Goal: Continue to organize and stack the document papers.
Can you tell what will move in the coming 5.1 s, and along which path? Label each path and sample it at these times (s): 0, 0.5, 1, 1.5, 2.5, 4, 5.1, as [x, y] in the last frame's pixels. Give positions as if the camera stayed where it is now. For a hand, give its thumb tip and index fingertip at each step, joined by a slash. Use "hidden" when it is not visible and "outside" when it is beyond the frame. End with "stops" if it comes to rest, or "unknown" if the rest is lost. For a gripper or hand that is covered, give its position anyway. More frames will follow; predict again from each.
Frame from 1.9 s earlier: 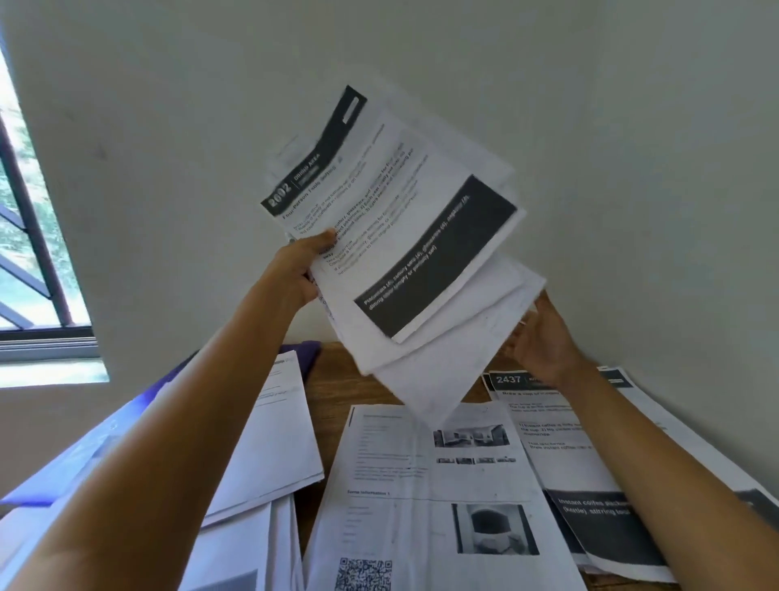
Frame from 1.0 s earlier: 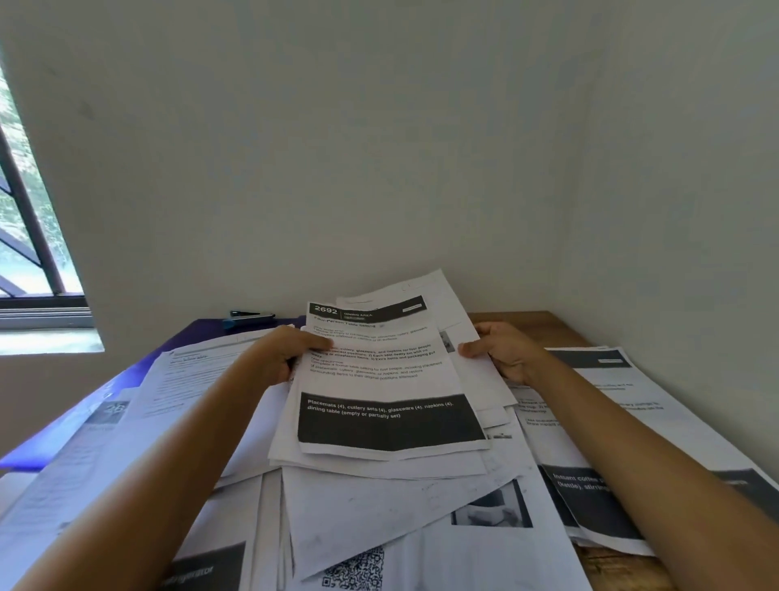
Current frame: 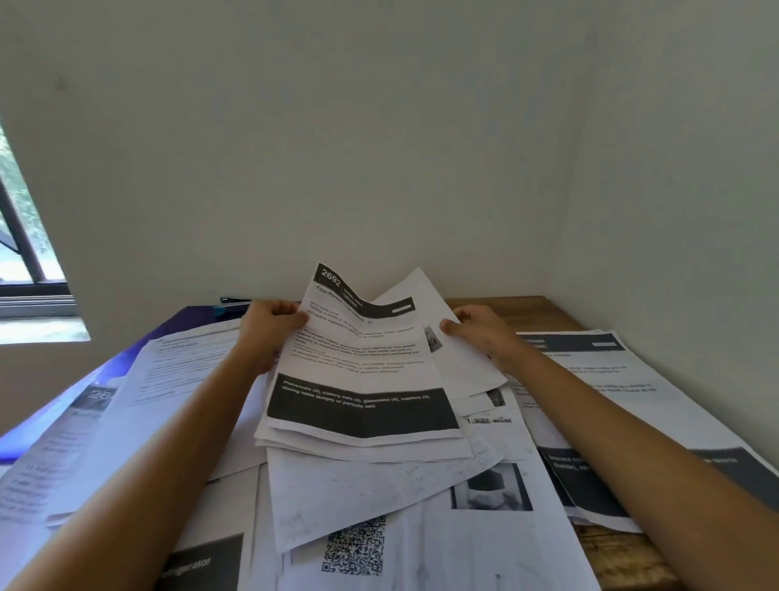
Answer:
2692 sheet with black bands: [363, 363] [366, 348] [368, 358] [451, 313] [499, 344] [525, 314] [529, 361]
paper stack with QR code and small photo: [441, 353] [458, 382] [461, 397] [461, 397] [397, 366] [322, 321] [403, 362]
left hand: [307, 312]/[307, 316] [311, 307]/[313, 309] [317, 308]/[321, 311] [313, 330]/[309, 314] [372, 359]/[332, 331] [266, 317]/[266, 312] [354, 346]/[350, 346]
right hand: [439, 323]/[444, 324] [414, 336]/[426, 330] [424, 335]/[427, 326] [502, 296]/[496, 290] [536, 306]/[533, 301] [553, 308]/[551, 307] [545, 307]/[564, 295]

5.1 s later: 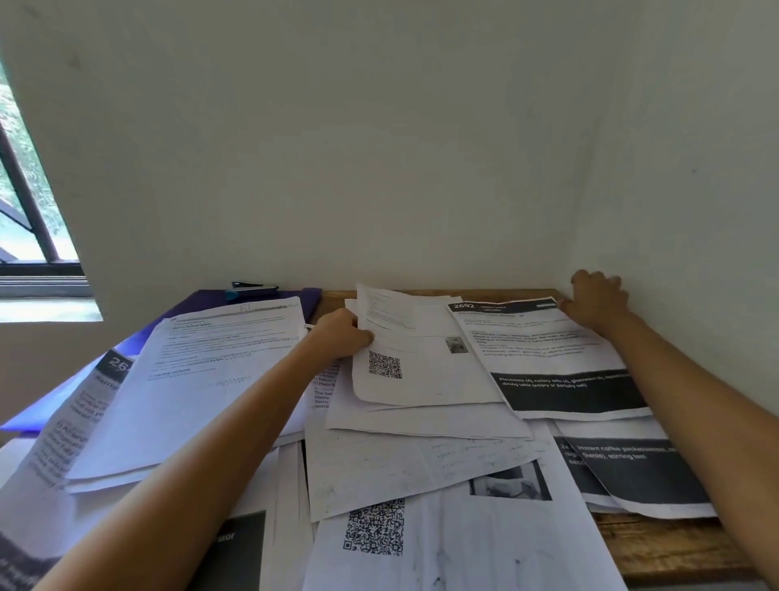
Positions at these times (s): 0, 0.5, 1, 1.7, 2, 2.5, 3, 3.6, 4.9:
paper stack with QR code and small photo: [416, 350] [417, 360] [410, 361] [412, 346] [411, 345] [419, 352] [405, 360] [397, 352] [365, 335]
left hand: [367, 332]/[363, 333] [360, 291]/[389, 314] [349, 280]/[357, 314] [363, 311]/[365, 312] [366, 313]/[366, 310] [373, 311]/[381, 310] [359, 324]/[359, 306] [340, 331]/[348, 325] [314, 299]/[316, 306]
right hand: [559, 299]/[578, 288] [353, 337]/[395, 309] [408, 347]/[386, 325] [343, 374]/[364, 338] [364, 350]/[369, 324] [348, 346]/[387, 318] [391, 343]/[402, 307] [413, 317]/[417, 303] [443, 310]/[451, 293]

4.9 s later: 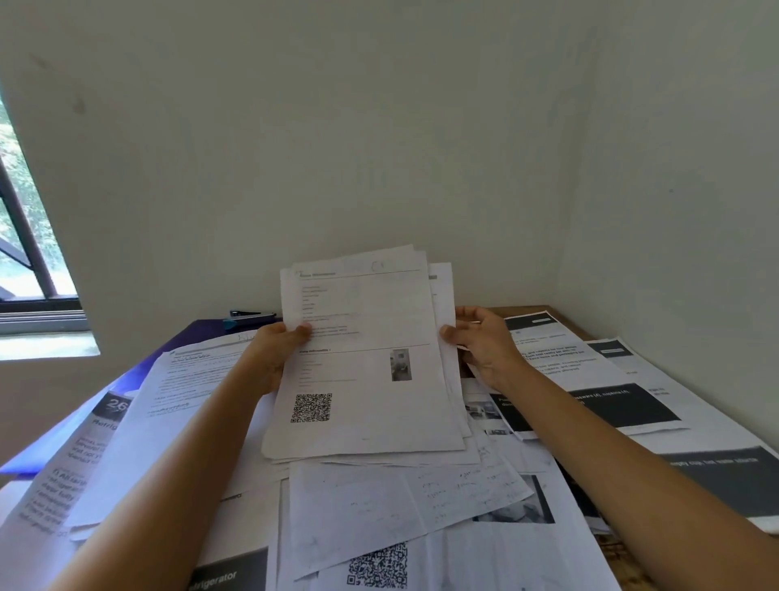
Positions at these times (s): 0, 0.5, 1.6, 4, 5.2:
paper stack with QR code and small photo: [363, 359] [361, 357] [362, 352] [493, 323] [392, 366]
Mirror Cleaning sheet with handwriting: [389, 500] [389, 500] [389, 500] [387, 438] hidden
left hand: [311, 326]/[314, 332] [301, 327]/[307, 325] [301, 318]/[307, 315] [310, 342]/[311, 334] [315, 280]/[312, 254]
right hand: [439, 332]/[446, 314] [477, 308]/[481, 302] [472, 298]/[477, 292] [491, 324]/[484, 317] [425, 327]/[421, 321]

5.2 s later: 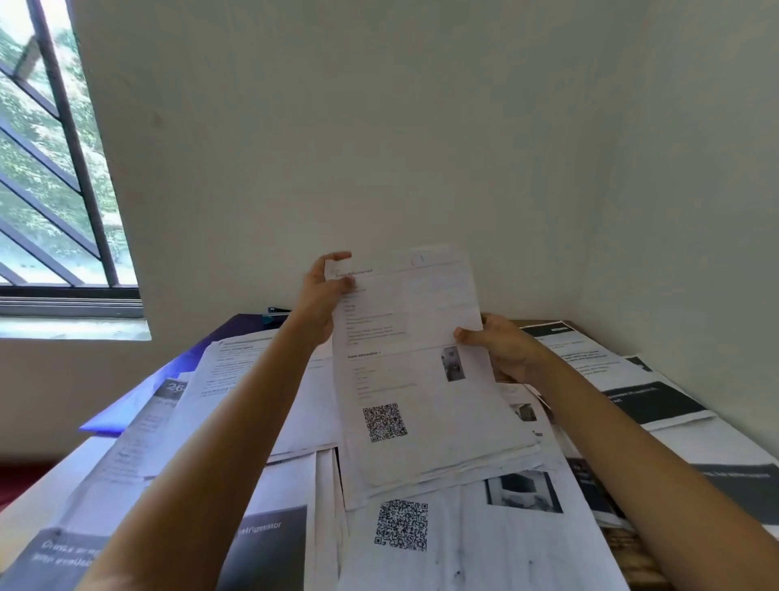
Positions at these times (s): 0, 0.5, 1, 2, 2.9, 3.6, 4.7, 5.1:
paper stack with QR code and small photo: [417, 366] [431, 268] [427, 314] [422, 279] [424, 298] [447, 287] [446, 320] [440, 349]
left hand: [353, 283]/[351, 259] [355, 112]/[371, 124] [370, 177]/[324, 161] [391, 289]/[389, 278] [386, 329]/[396, 321] [383, 348]/[393, 331] [384, 380]/[387, 362] [373, 405]/[376, 380]
right hand: [450, 331]/[447, 326] [486, 259]/[490, 239] [488, 289]/[490, 264] [473, 306]/[469, 287] [463, 352]/[466, 339] [481, 339]/[480, 322] [516, 287]/[503, 283] [530, 284]/[534, 275]

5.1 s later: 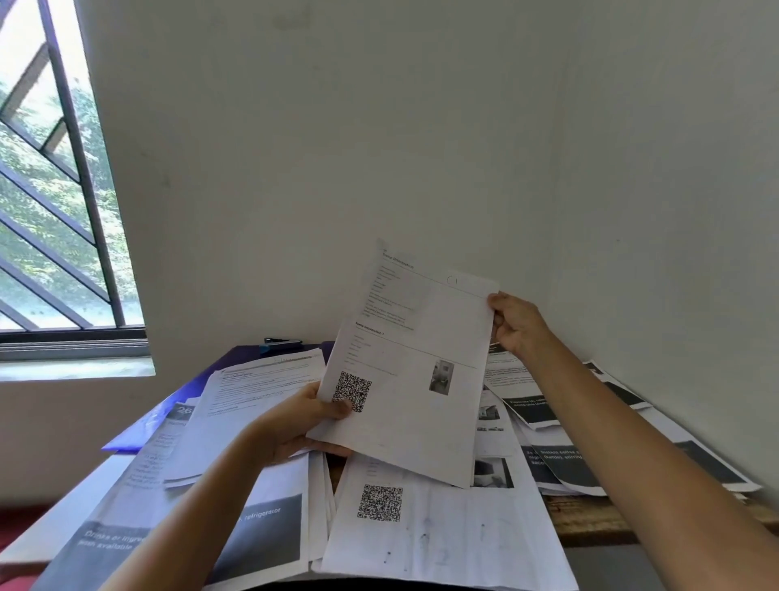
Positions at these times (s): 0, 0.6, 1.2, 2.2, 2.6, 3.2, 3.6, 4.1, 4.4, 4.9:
paper stack with QR code and small photo: [411, 361] [418, 359] [410, 377] [388, 390] [389, 390] [390, 379] [391, 371] [377, 342] [383, 344] [392, 368]
left hand: [356, 410]/[359, 390] [362, 379]/[372, 372] [350, 295]/[366, 299] [322, 283]/[333, 282] [329, 277]/[340, 277] [328, 271]/[340, 268] [331, 273]/[343, 267] [307, 279]/[317, 274] [334, 310]/[323, 309] [360, 367]/[353, 341]
right hand: [485, 303]/[486, 296] [489, 294]/[495, 280] [463, 283]/[464, 272] [435, 286]/[429, 279] [412, 286]/[401, 276] [433, 270]/[432, 272] [442, 271]/[436, 274] [430, 333]/[418, 342] [433, 368]/[428, 364] [433, 371]/[437, 367]

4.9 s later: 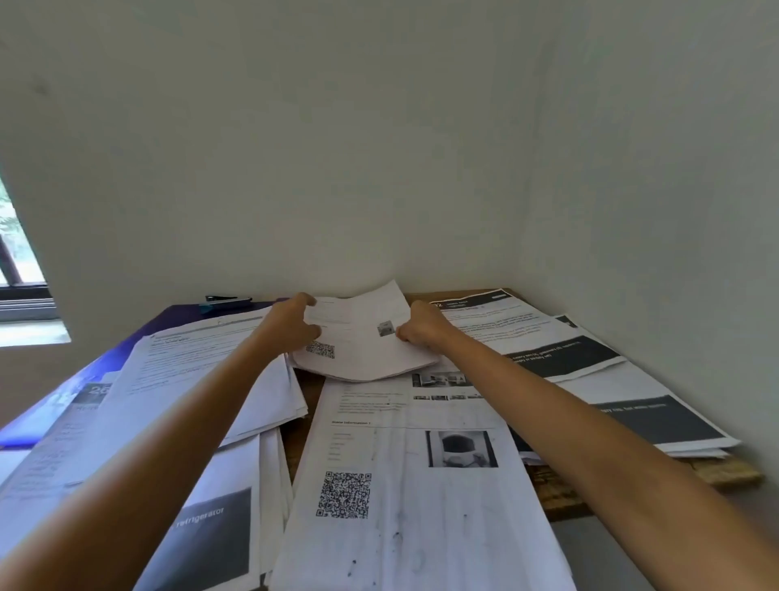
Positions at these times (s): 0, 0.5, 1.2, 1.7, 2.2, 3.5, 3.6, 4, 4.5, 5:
2692 sheet with black bands: [517, 331] [517, 331] [517, 331] [517, 331] [517, 331] [508, 485] [508, 523] stops
paper stack with QR code and small photo: [359, 333] [356, 378] stops
paper stack with QR code and two photos: [408, 465] [404, 448] [415, 442] [445, 417] [389, 392] [354, 352] [359, 351] [422, 339] [445, 374] [432, 365]
left hand: [320, 329]/[311, 298] [363, 407]/[349, 370] [373, 414]/[344, 371] [381, 396]/[377, 393] [337, 365]/[345, 350] [300, 349]/[300, 344] [304, 349]/[306, 342] [332, 337]/[344, 336] [370, 362]/[357, 346] [368, 380]/[355, 354]
right hand: [403, 330]/[408, 325] [471, 383]/[489, 389] [491, 432]/[503, 408] [540, 408]/[552, 366] [468, 384]/[471, 374] [454, 371]/[435, 375] [485, 326]/[458, 356] [486, 355]/[480, 346] [500, 378]/[496, 369] [487, 368]/[490, 354]

